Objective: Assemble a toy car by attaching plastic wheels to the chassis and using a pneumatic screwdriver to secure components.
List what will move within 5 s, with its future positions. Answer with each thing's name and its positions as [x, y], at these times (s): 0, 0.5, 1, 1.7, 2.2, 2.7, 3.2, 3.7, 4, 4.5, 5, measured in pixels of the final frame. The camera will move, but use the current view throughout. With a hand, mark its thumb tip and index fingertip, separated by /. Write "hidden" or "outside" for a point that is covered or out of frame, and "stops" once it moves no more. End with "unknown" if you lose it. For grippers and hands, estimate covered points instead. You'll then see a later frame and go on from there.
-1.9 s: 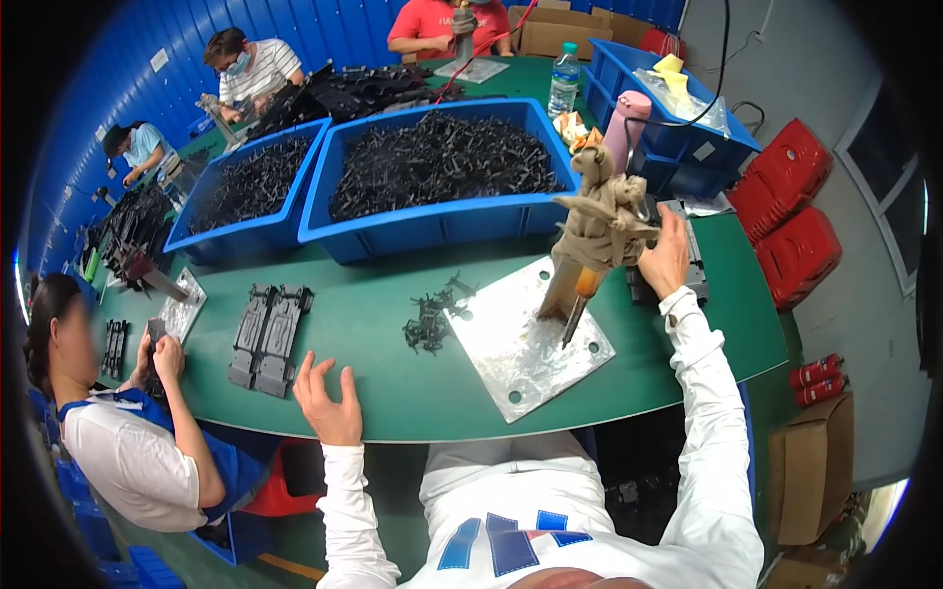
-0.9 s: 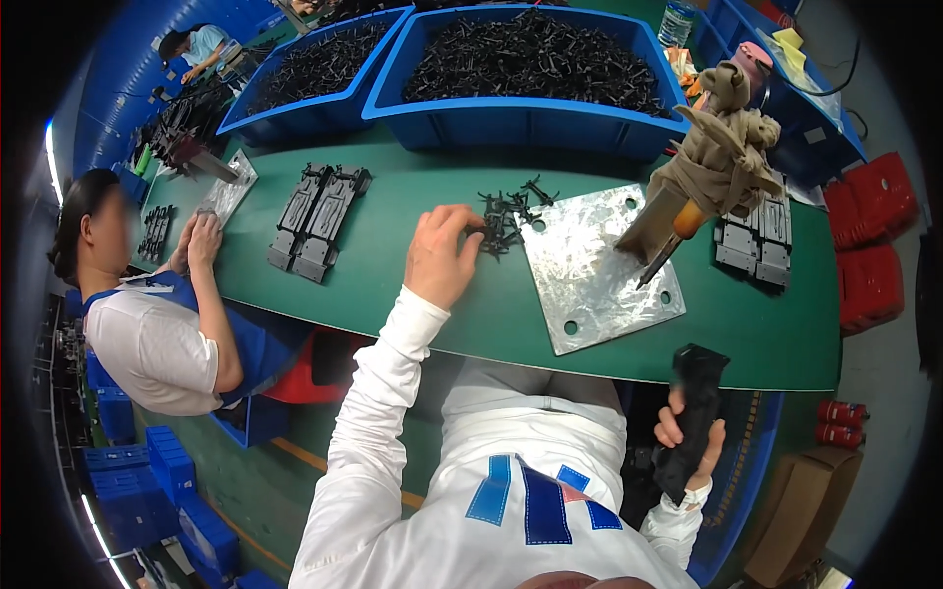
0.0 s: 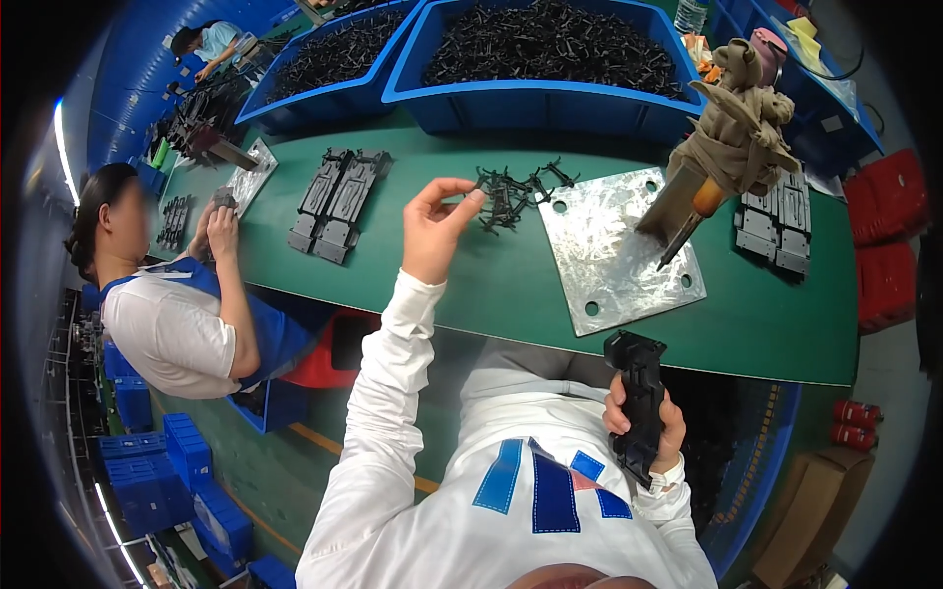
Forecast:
black toy car chassis: [638, 405] [626, 394] [590, 361] [576, 379] [568, 382] [570, 383] [589, 380] [600, 384] [600, 389] [593, 392] [585, 397]
small black plastic pronged part: [480, 187] [497, 269] [519, 289] [562, 341] [550, 347] [554, 353] [566, 368] hidden hidden hidden hidden
left hand: [478, 195]/[475, 189] [479, 270]/[495, 263] [511, 303]/[508, 286] [550, 349]/[557, 335] [541, 356]/[545, 346] [542, 359]/[546, 350] [556, 374]/[560, 366] [565, 392]/[577, 383] [569, 396]/[586, 386] [571, 401]/[589, 384] [558, 407]/[558, 384]
right hand: [670, 402]/[623, 376] [661, 366]/[606, 360] [584, 361]/[610, 311] [564, 389]/[594, 328] [560, 403]/[585, 343] [563, 408]/[589, 345] [583, 383]/[598, 353] [595, 373]/[608, 365] [600, 376]/[610, 364] [604, 374]/[612, 367] [603, 382]/[611, 372]

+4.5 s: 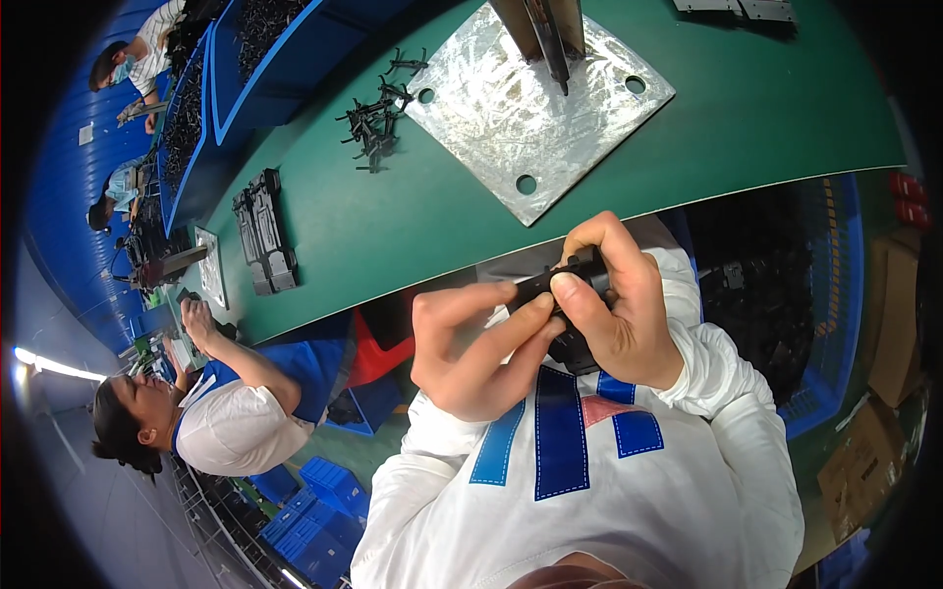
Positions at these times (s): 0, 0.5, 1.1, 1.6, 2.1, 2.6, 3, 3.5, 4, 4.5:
black toy car chassis: [563, 302] [555, 312] [546, 312] [544, 319] [543, 311] [546, 311] [545, 314] [530, 292] [527, 289] [542, 263]
left hand: [549, 318]/[543, 300] [540, 328]/[505, 317] [528, 327]/[491, 303] [526, 339]/[484, 303] [524, 340]/[488, 266] [512, 338]/[488, 288] [514, 345]/[490, 298] [504, 306]/[473, 267] [501, 303]/[461, 272] [522, 314]/[479, 239]
right hand: [557, 278]/[574, 257] [556, 293]/[571, 268] [532, 288]/[553, 264] [530, 296]/[549, 268] [535, 316]/[553, 275] [524, 348]/[537, 275] [524, 346]/[526, 282] [526, 334]/[525, 263] [536, 312]/[489, 304] [544, 297]/[512, 249]

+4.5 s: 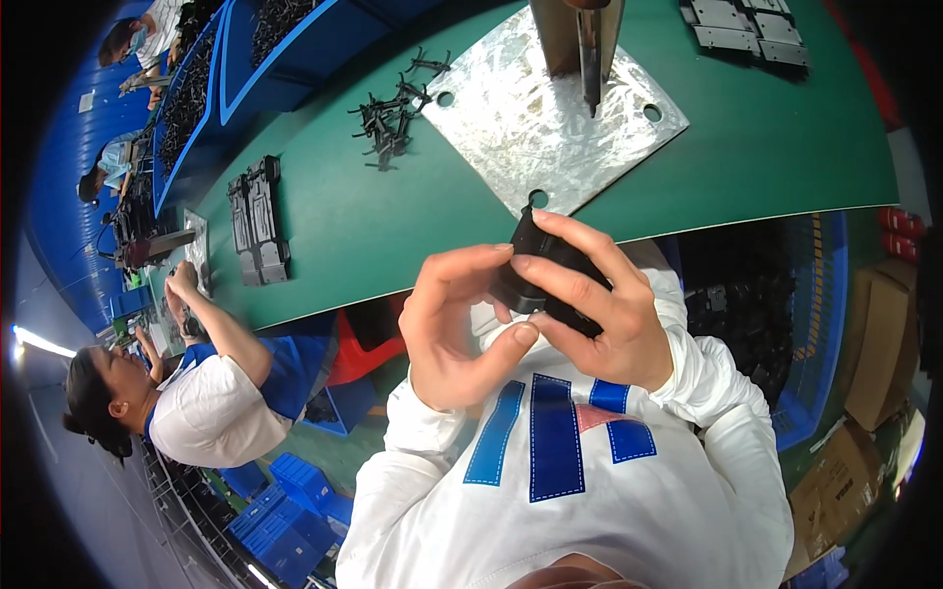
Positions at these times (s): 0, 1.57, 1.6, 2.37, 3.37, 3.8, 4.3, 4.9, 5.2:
black toy car chassis: [553, 277] [637, 244] stops
left hand: [529, 325]/[494, 248] [549, 185]/[529, 147] [549, 184]/[530, 147] [540, 180]/[527, 150] stops
right hand: [549, 309]/[527, 261] [642, 152]/[569, 155] stops

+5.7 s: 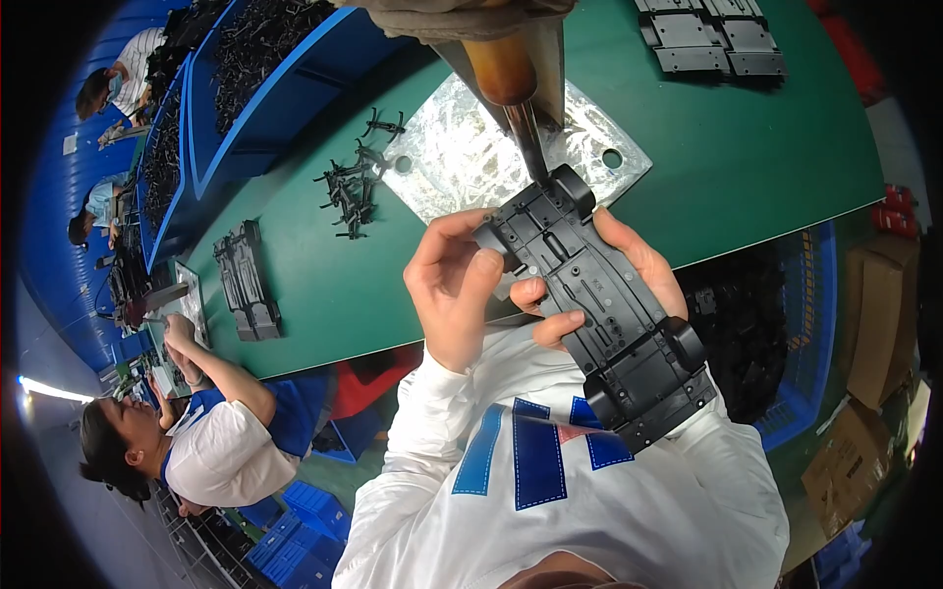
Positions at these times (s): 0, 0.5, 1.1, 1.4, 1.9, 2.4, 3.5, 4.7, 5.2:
black toy car chassis: [595, 303] [595, 303] [595, 304] [598, 301] [612, 290] stops
left hand: [494, 250]/[485, 217] [495, 250]/[486, 218] [490, 251]/[483, 218] [499, 246]/[491, 218] [537, 243]/[517, 207] [539, 235]/[522, 193] unknown

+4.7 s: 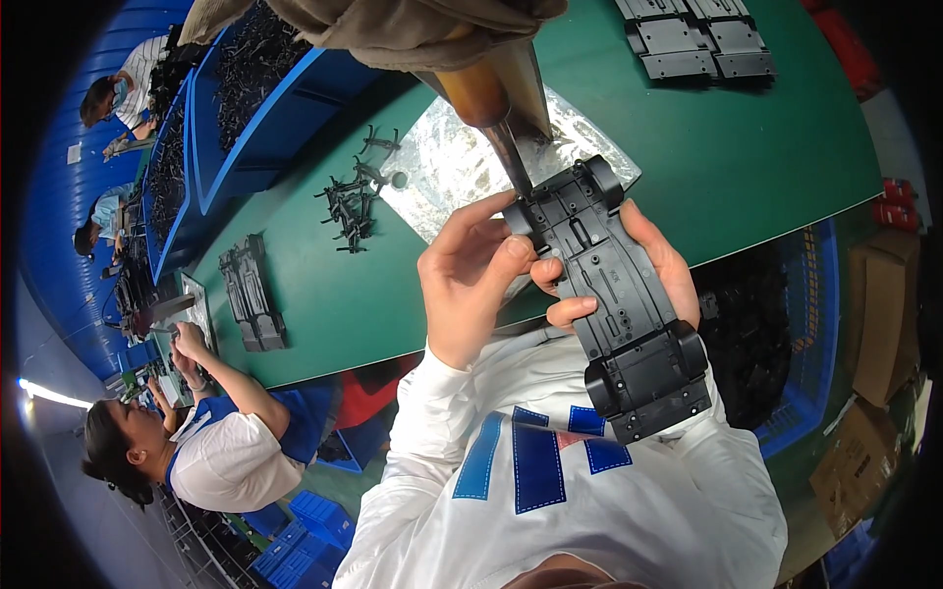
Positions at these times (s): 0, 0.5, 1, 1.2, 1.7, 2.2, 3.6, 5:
black toy car chassis: [607, 294] [607, 294] [608, 294] [608, 294] [608, 295] [608, 295] [588, 260] [590, 259]

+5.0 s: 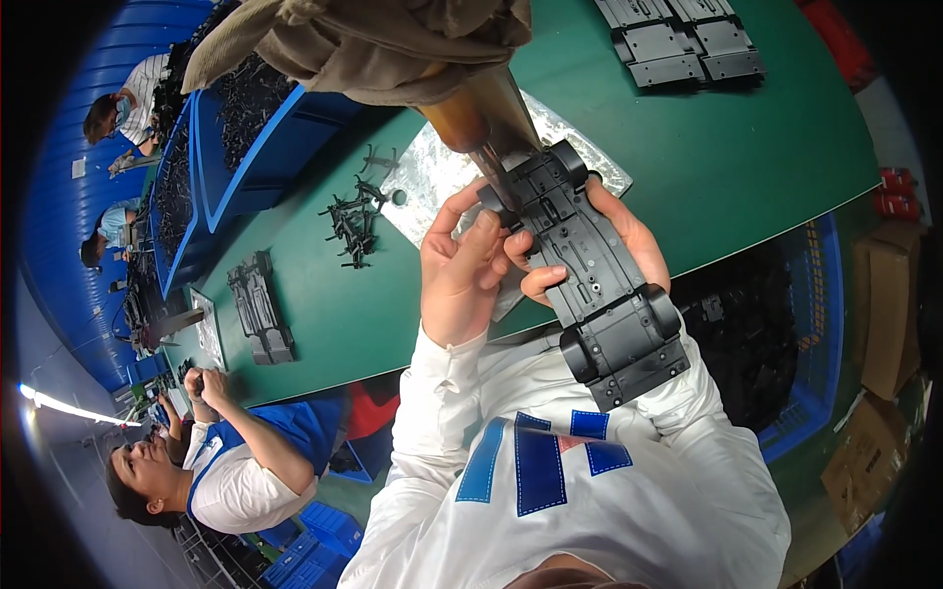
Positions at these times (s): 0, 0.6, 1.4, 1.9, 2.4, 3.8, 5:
black toy car chassis: [585, 269] [584, 269] [584, 270] [585, 269] [586, 269] [584, 276] [580, 353]
left hand: [485, 214]/[488, 184] [485, 214]/[487, 184] [484, 214]/[487, 184] [487, 215]/[489, 184] [487, 216]/[489, 184] [488, 224]/[489, 195] [501, 333]/[493, 276]

